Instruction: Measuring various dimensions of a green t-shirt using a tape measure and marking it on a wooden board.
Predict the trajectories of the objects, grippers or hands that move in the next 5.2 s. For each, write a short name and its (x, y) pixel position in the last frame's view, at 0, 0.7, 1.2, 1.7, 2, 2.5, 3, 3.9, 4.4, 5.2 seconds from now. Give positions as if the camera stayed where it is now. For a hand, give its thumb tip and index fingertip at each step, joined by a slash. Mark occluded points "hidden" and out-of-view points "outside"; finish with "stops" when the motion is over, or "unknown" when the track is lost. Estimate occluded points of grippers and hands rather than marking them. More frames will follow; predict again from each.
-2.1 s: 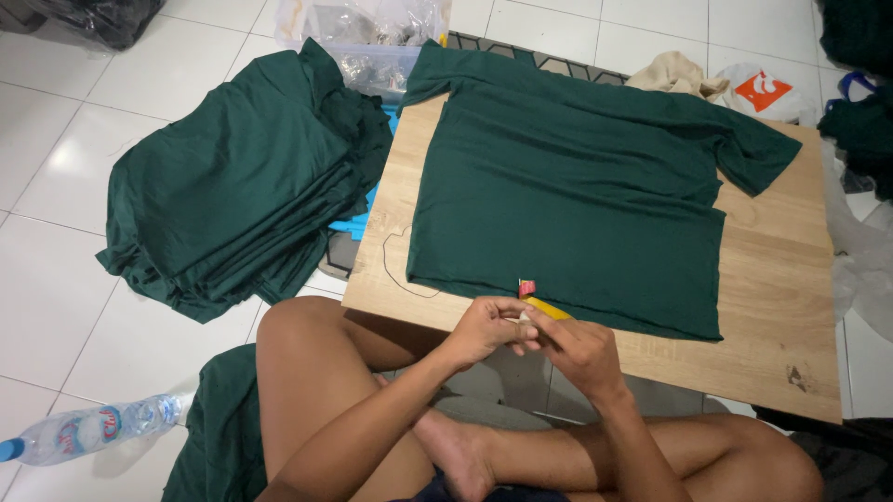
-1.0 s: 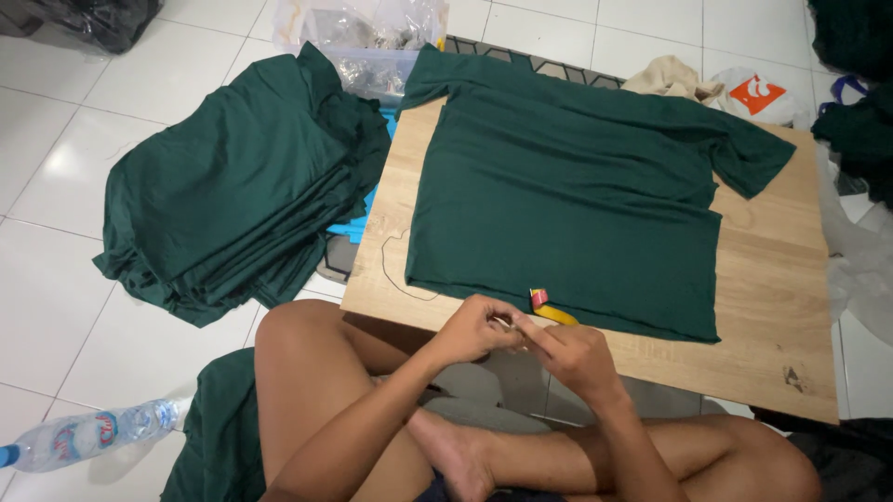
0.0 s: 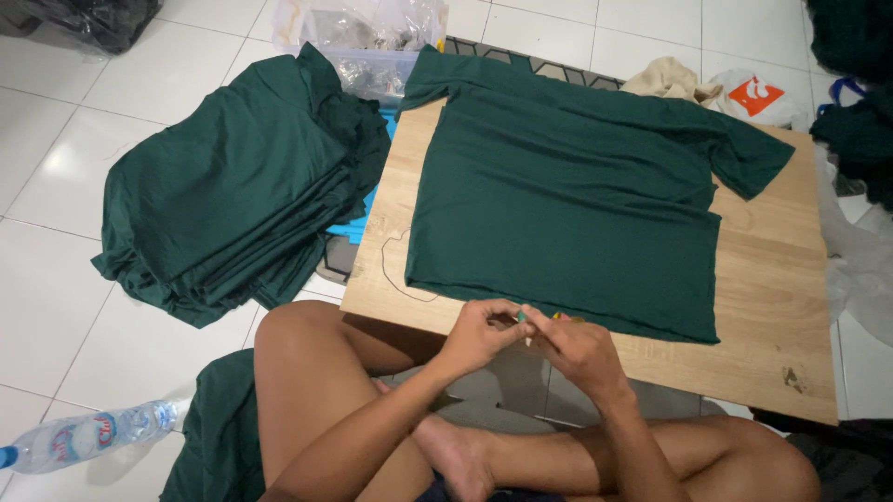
multicolored tape measure: (523, 321) (533, 325) (532, 325) (529, 327) (518, 329) (520, 329) (520, 325) (540, 311) (526, 318) (503, 328)
left hand: (533, 332)/(529, 323) (539, 341)/(533, 334) (535, 340)/(530, 330) (534, 341)/(526, 336) (528, 339)/(515, 336) (531, 343)/(523, 333) (529, 334)/(524, 321) (534, 321)/(525, 301) (537, 322)/(525, 307) (506, 302)/(493, 302)
right hand: (535, 327)/(533, 313) (534, 336)/(538, 315) (542, 335)/(540, 314) (534, 337)/(537, 318) (525, 334)/(520, 317) (532, 336)/(526, 321) (526, 338)/(524, 316) (529, 323)/(536, 300) (512, 335)/(520, 309) (498, 340)/(513, 331)

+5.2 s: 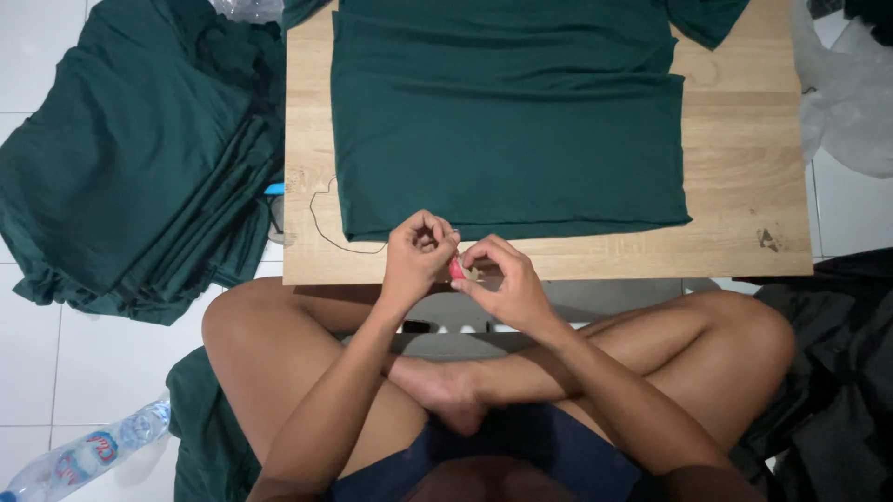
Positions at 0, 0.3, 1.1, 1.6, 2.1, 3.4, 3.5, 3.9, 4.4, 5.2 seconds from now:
multicolored tape measure: (458, 266) (459, 268) (478, 245) (475, 253) (474, 254) (474, 270) (474, 270) (477, 270) (476, 271) (475, 283)
left hand: (457, 237)/(442, 241) (465, 235)/(445, 233) (462, 239)/(477, 220) (454, 243)/(472, 223) (454, 242)/(473, 224) (454, 243)/(473, 224) (454, 243)/(472, 224) (455, 243)/(472, 225) (457, 243)/(472, 226) (468, 256)/(473, 244)
right hand: (453, 281)/(467, 268) (451, 282)/(450, 256) (472, 259)/(476, 225) (473, 261)/(466, 242) (468, 258)/(458, 248) (460, 312)/(470, 303) (460, 312)/(470, 303) (461, 309)/(473, 305) (460, 309)/(472, 306) (456, 324)/(472, 321)

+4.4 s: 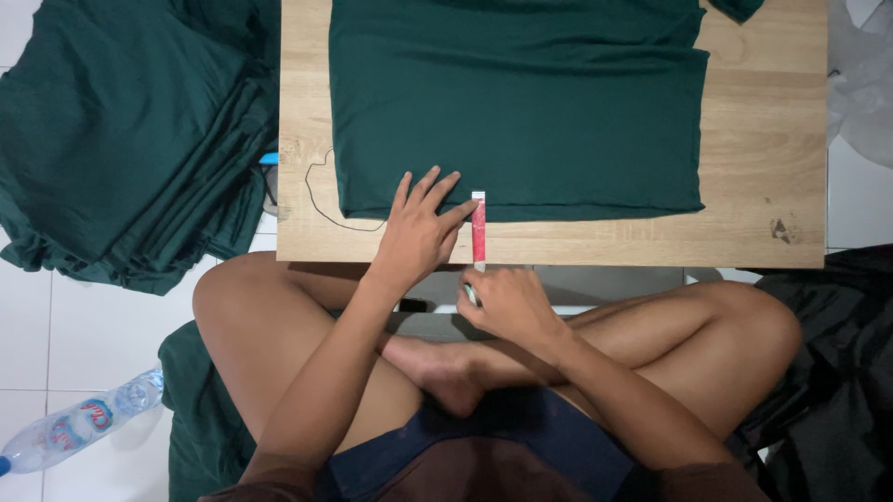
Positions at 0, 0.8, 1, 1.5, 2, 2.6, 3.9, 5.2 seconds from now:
multicolored tape measure: (479, 252) (478, 266) (478, 267) (522, 237) (734, 146) (729, 174) (738, 155) (738, 155)
left hand: (459, 223)/(476, 205) (471, 237)/(477, 224) (470, 240)/(477, 227) (472, 239)/(468, 236) (426, 194)/(426, 191) (386, 223)/(370, 194) (394, 196)/(382, 191) (475, 224)/(463, 200)
right hand: (461, 291)/(472, 288) (456, 307)/(472, 304) (457, 308)/(473, 306) (502, 262)/(506, 250) (737, 142)/(737, 134) (703, 173)/(703, 169) (660, 182)/(664, 181) (662, 169)/(680, 157)

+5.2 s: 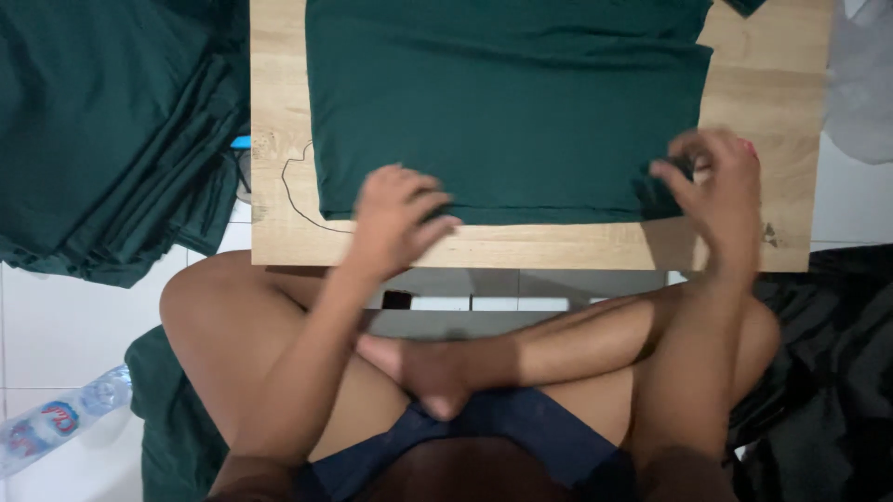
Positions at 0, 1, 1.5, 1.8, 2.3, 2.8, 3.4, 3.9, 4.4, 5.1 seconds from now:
dark green t-shirt: (507, 53) (509, 64) (506, 62) (500, 72) (499, 67) (500, 66) (502, 64) (503, 60) (505, 55) (500, 48)
left hand: (459, 224)/(447, 199) (349, 191)/(351, 193) (349, 174)/(347, 167) (413, 208)/(412, 213) (514, 281)/(520, 215) (517, 280)/(524, 216) (527, 292)/(531, 213) (540, 290)/(537, 211) (519, 272)/(522, 226) (332, 191)/(332, 171)
right hand: (653, 169)/(672, 158) (678, 167)/(675, 172) (669, 175)/(683, 170) (554, 209)/(552, 201) (539, 201)/(538, 197) (537, 201)/(541, 199) (542, 197)/(549, 196) (545, 192)/(551, 191) (547, 186)/(559, 188) (512, 191)/(508, 184)

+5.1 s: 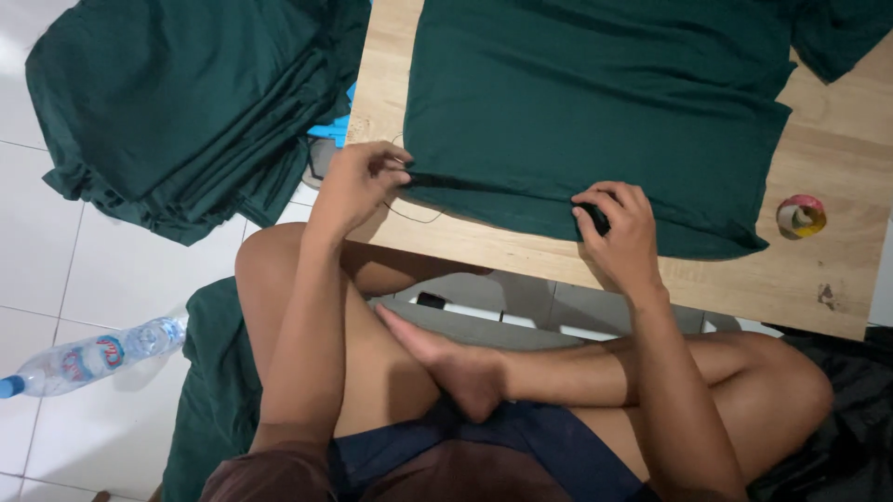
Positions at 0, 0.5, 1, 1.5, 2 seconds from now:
left hand: (410, 181)/(414, 163) (409, 167)/(404, 154) (435, 201)/(434, 168) (421, 168)/(423, 152) (424, 160)/(427, 148)

